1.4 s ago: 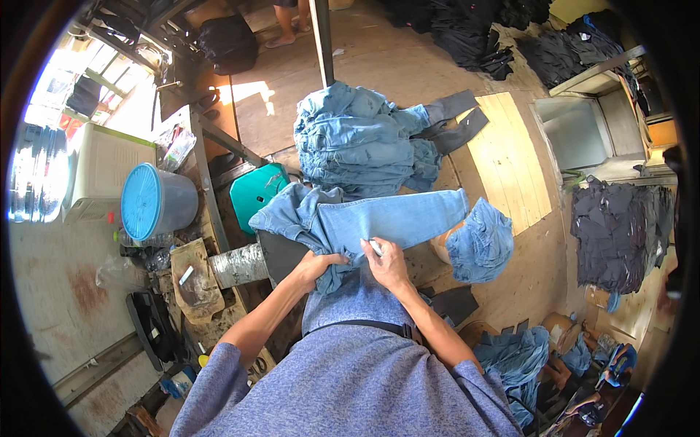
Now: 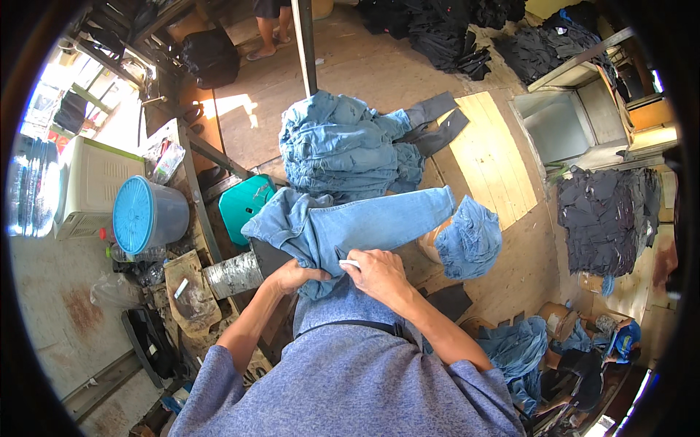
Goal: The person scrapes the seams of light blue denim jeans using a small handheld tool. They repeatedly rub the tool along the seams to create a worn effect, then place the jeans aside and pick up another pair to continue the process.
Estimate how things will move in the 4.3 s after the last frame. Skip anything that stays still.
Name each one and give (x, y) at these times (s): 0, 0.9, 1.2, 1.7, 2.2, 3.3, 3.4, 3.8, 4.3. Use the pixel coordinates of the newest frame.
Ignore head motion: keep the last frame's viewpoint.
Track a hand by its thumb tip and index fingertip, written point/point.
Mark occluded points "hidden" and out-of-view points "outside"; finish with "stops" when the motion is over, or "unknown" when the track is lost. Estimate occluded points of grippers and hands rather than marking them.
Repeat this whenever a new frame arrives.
light blue denim jeans: (341, 229) (322, 239) (317, 232) (463, 186) (336, 119) stops
light blue denim jeans: (470, 236) (470, 236) (470, 236) (470, 236) (473, 234) (505, 181) (495, 169) (414, 188) (364, 233)
small white scraping tool: (350, 263) (454, 214) (459, 217) (580, 215) (485, 225) hidden hidden hidden (338, 283)
left hand: (325, 280)/(332, 263) (263, 262)/(266, 255) (256, 248)/(263, 245) (431, 154)/(433, 147) (257, 168)/(255, 170) (495, 202)/(489, 202) (510, 183)/(496, 193) (420, 154)/(434, 160) (307, 220)/(320, 222)
right hand: (349, 262)/(360, 261) (440, 206)/(443, 214) (443, 206)/(448, 212) (571, 194)/(566, 194) (476, 223)/(481, 226) (514, 190)/(525, 192) (502, 191)/(515, 191) (426, 223)/(436, 214) (333, 288)/(341, 277)

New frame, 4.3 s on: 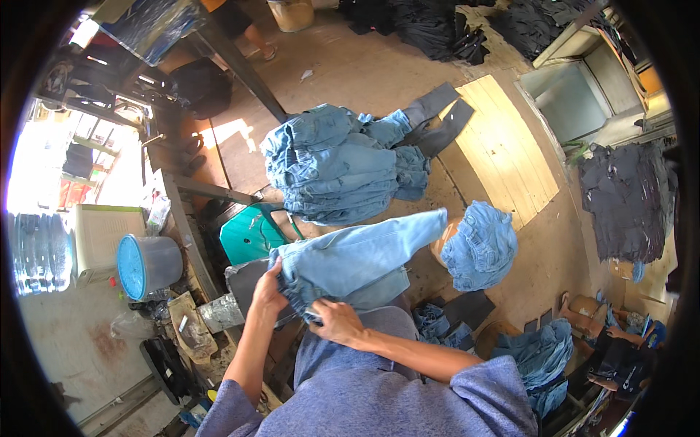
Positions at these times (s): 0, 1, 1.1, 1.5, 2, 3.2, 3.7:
light blue denim jeans: (350, 260) (321, 266) (324, 264) (328, 272) (324, 267) (324, 262) (324, 261)
small white scraping tool: (314, 319) (362, 265) (354, 274) (333, 286) (319, 292) (305, 272) (306, 269)
left hand: (282, 257)/(297, 258) (302, 265)/(291, 253) (313, 260)/(303, 249) (314, 258)/(307, 243) (296, 264)/(290, 247) (299, 259)/(299, 250) (302, 255)/(299, 250)
right hand: (309, 324)/(317, 313) (354, 263)/(362, 255) (347, 274)/(356, 263) (327, 283)/(329, 273) (314, 288)/(316, 279) (303, 270)/(302, 267) (304, 268)/(304, 266)

